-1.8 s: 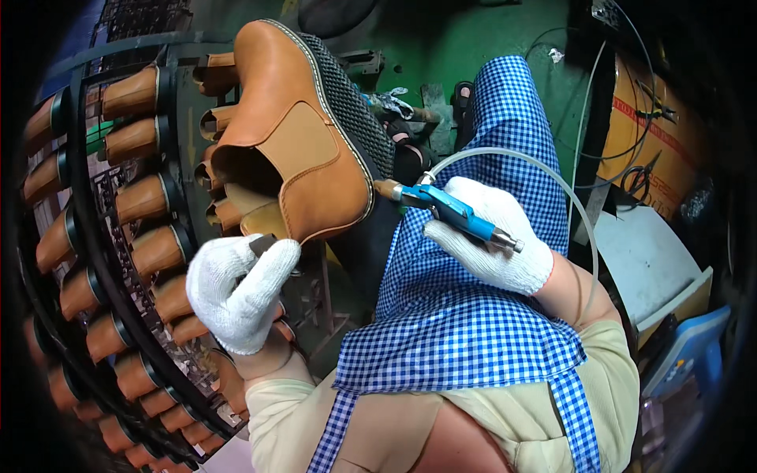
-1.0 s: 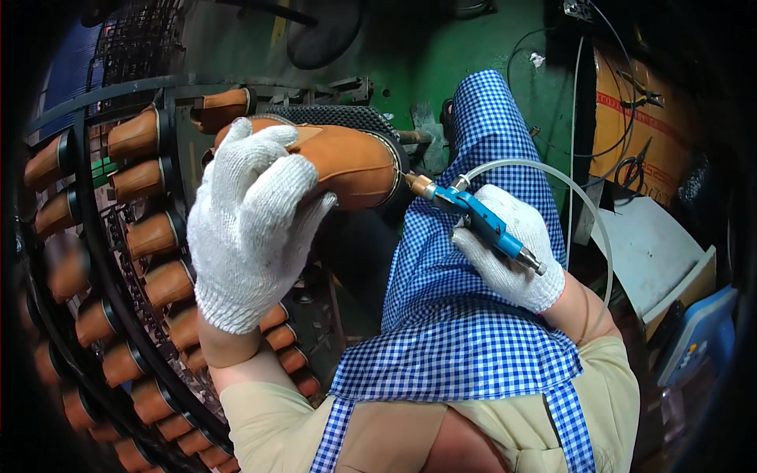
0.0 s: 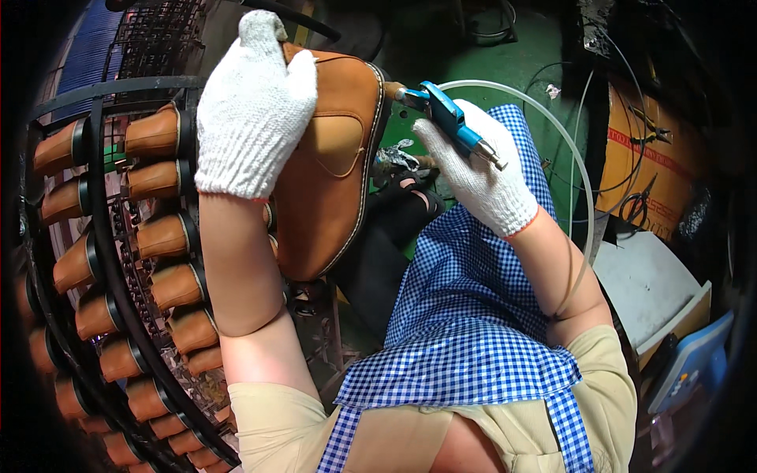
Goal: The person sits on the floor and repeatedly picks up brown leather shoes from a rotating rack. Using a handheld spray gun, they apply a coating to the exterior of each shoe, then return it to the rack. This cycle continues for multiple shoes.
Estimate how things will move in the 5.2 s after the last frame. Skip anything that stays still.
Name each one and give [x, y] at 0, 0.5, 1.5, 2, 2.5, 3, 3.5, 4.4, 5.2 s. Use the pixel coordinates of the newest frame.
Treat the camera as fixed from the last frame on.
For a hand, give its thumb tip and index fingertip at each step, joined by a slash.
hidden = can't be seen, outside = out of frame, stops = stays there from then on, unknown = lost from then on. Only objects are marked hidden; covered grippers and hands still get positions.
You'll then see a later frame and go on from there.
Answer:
blue spray gun: [452, 121] [451, 196] [466, 243] [505, 277] [531, 285] [511, 181] [516, 139] [430, 165] [417, 247]
brown leather boot: [325, 160] [331, 184] [337, 194] [343, 196] [359, 186] [331, 155] [335, 155] [311, 193] [312, 213]
black mesh-covered swivel platform: hidden hidden hidden hidden hidden hidden hidden [372, 213] [373, 186]
left hand: [302, 51]/[269, 32] [240, 211]/[228, 181] [354, 317]/[333, 302] [382, 293]/[394, 281] [408, 260]/[420, 229] [394, 132]/[370, 103] [400, 154]/[387, 122] [344, 105]/[310, 82] [320, 108]/[285, 101]
right hand: [414, 132]/[430, 134] [421, 213]/[431, 198] [442, 255]/[455, 250] [483, 295]/[499, 282] [509, 301]/[527, 290] [483, 195]/[492, 187] [483, 150]/[485, 144] [399, 180]/[414, 179] [398, 261]/[410, 246]

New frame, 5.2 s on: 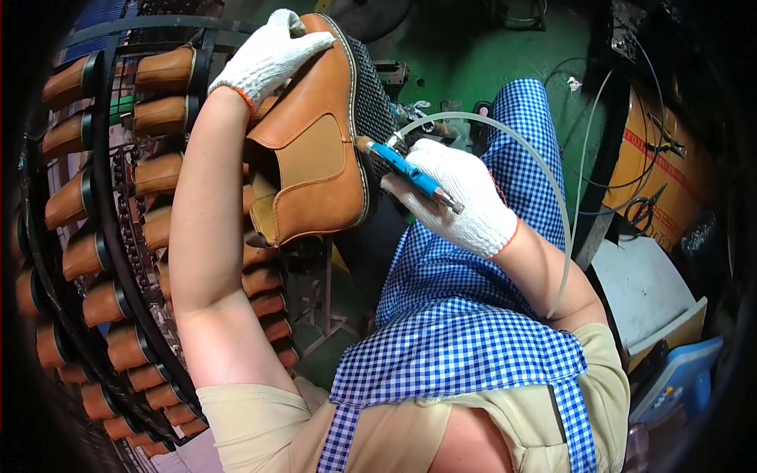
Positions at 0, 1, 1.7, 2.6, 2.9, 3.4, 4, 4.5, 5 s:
blue spray gun: [408, 173] [472, 75] [517, 10] [503, 22] [539, 73] [570, 168] [449, 62] [459, 53] [536, 55]
brown leather boot: [310, 142] [284, 291] [177, 299] hidden hidden hidden hidden hidden hidden
brown leather boot: hidden hidden [356, 185] [356, 185] [359, 187] [362, 206] [306, 189] [239, 51] [256, 32]
black mesh-covered swivel platform: [371, 112] [354, 29] [354, 29] [354, 29] [354, 29] [354, 29] [354, 29] [354, 29] hidden
left hand: [330, 41]/[299, 37] [305, 329]/[267, 303] [182, 323]/[163, 315] [369, 217]/[360, 204] [393, 195]/[389, 181] [395, 196]/[396, 187] [323, 239]/[300, 225] [287, 165]/[241, 139] [317, 192]/[287, 148]
right hand: [388, 183]/[402, 172] [452, 77]/[456, 60] [497, 14]/outside [474, 26]/outside [505, 74]/[523, 54] [515, 171]/[547, 131] [424, 83]/[433, 36] [429, 64]/[439, 33] [501, 48]/[502, 39]

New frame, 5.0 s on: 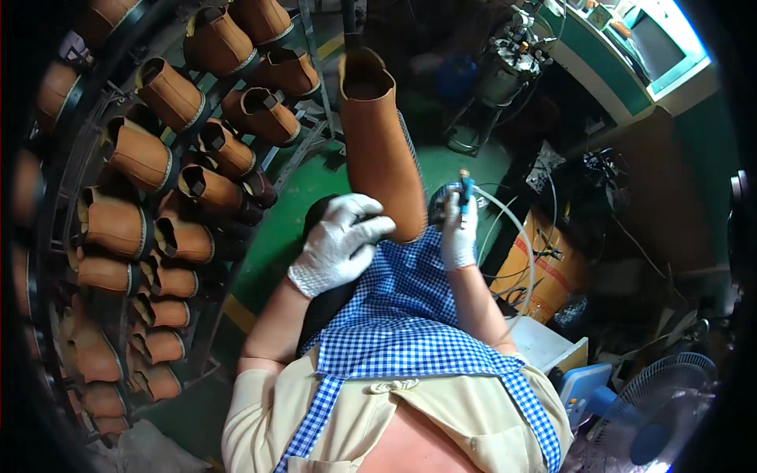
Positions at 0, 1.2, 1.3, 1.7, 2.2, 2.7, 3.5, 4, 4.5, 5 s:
blue spray gun: [465, 195] [438, 167] [434, 172] [407, 201] [441, 220] [432, 221] [456, 260] [484, 245] [487, 183] [477, 170]
brown leather boot: [381, 148] [378, 147] [376, 150] [387, 158] [375, 158] [375, 157] [411, 166] [428, 169] [409, 151] [389, 150]
black mesh-covered swivel platform: hidden [408, 163] [405, 165] [413, 172] [415, 160] [413, 162] [431, 170] hidden hidden hidden
left hand: [365, 242]/[382, 216] [363, 204]/[329, 168] [370, 214]/[331, 176] [358, 232]/[362, 214] [330, 233]/[344, 214] [325, 233]/[343, 214] [388, 222]/[414, 205] [454, 177]/[455, 160] [467, 102]/[449, 90] [456, 79]/[433, 70]
right hand: [452, 190]/[451, 183] [420, 165]/[413, 163] [417, 175]/[414, 174] [396, 207]/[404, 203] [425, 226]/[424, 222] [414, 225]/[415, 218] [435, 264]/[440, 263] [465, 246]/[463, 239] [469, 181]/[466, 183] [459, 163]/[456, 166]

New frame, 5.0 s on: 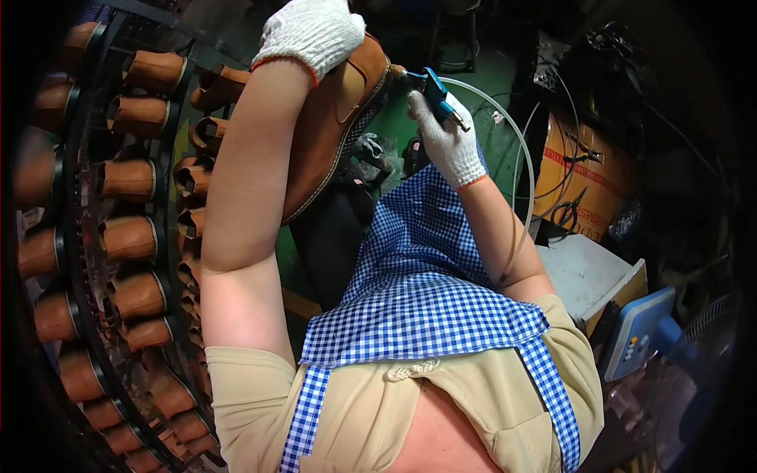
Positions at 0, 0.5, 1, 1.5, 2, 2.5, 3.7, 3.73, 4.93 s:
blue spray gun: [436, 97] [419, 116] [395, 154] [411, 178] [450, 209] [481, 207] [442, 105] [440, 105] [387, 150]
brown leather boot: [331, 118] [327, 124] [317, 127] [322, 131] [330, 135] [337, 123] [300, 112] [299, 112] [324, 112]
black mesh-covered swivel platform: hidden hidden [365, 92] [359, 100] [349, 96] hidden hidden hidden [345, 130]
left hand: [350, 14]/[329, 19] [342, 12]/[319, 20] [267, 202]/[267, 186] [294, 226]/[294, 208] [335, 217]/[339, 189] [381, 184]/[390, 138] [394, 54]/[370, 38] [389, 52]/[366, 38] [333, 47]/[312, 49]
right hand: [408, 99]/[412, 102] [392, 122]/[399, 124] [377, 163]/[384, 160] [391, 194]/[396, 186] [428, 224]/[438, 220] [460, 218]/[467, 212] [421, 111]/[426, 111] [417, 112]/[423, 111] [367, 160]/[377, 157]

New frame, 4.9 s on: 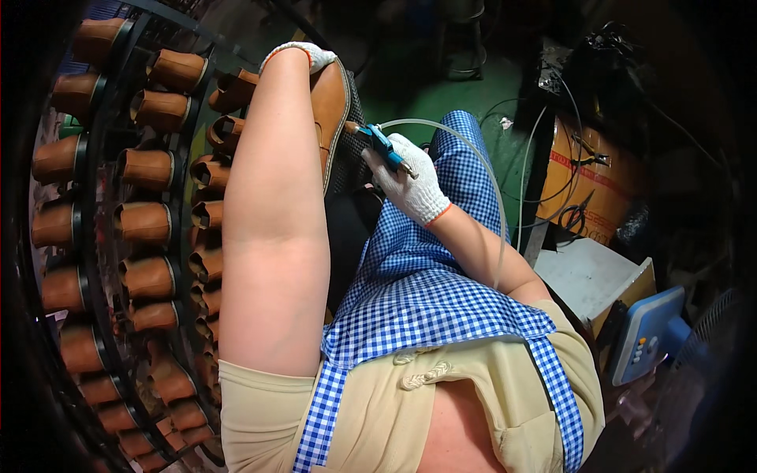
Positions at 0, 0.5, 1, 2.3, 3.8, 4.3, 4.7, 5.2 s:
blue spray gun: [383, 148] [370, 181] [395, 150] [420, 139] [412, 130] [417, 114] [430, 115] [434, 125]
brown leather boot: [328, 118] [320, 129] [311, 151] [307, 156] [296, 169] [198, 336] [182, 338] [153, 337]
black mesh-covered swivel platform: [349, 136] [354, 135] [358, 136] [339, 122] stops
left hand: [333, 56]/[314, 60] [331, 60]/[305, 67] [312, 69]/[291, 76] [273, 163]/[280, 132] [259, 178]/[264, 148] [214, 376]/[205, 362] [170, 359]/[161, 339] [147, 339]/[129, 336]
right hand: [364, 158]/[375, 155] [354, 193]/[363, 187] [376, 160]/[391, 157] [402, 148]/[402, 149] [393, 147]/[395, 137] [402, 129]/[405, 122] [415, 128]/[421, 123] [418, 134]/[419, 127]

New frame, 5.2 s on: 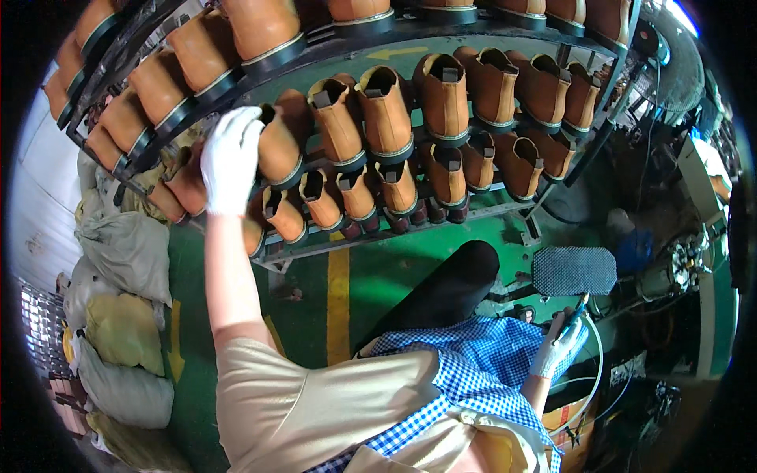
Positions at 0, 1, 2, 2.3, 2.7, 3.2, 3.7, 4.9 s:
blue spray gun: [572, 320] [575, 305] [565, 331] [555, 318] [545, 304] [565, 334] [563, 324] [548, 367]
brown leather boot: [337, 121] [358, 300] [624, 276] [629, 283] [629, 291] [612, 284] [606, 277] [628, 308]
black mesh-covered swivel platform: [574, 271] [574, 271] [575, 296] [587, 284] [586, 285] [577, 280] [574, 276] [597, 280]
left hand: [266, 126]/[258, 100] [256, 302]/[255, 272] [555, 291]/[567, 280] [558, 318]/[569, 305] [540, 309]/[572, 304] [527, 283]/[550, 277] [521, 275]/[544, 268] [567, 307]/[590, 306]
right hand: [562, 313]/[565, 310] [570, 301]/[566, 296] [550, 329]/[561, 320] [543, 313]/[550, 310] [534, 309]/[542, 309] [556, 332]/[557, 326] [557, 316]/[555, 317] [540, 359]/[539, 365]

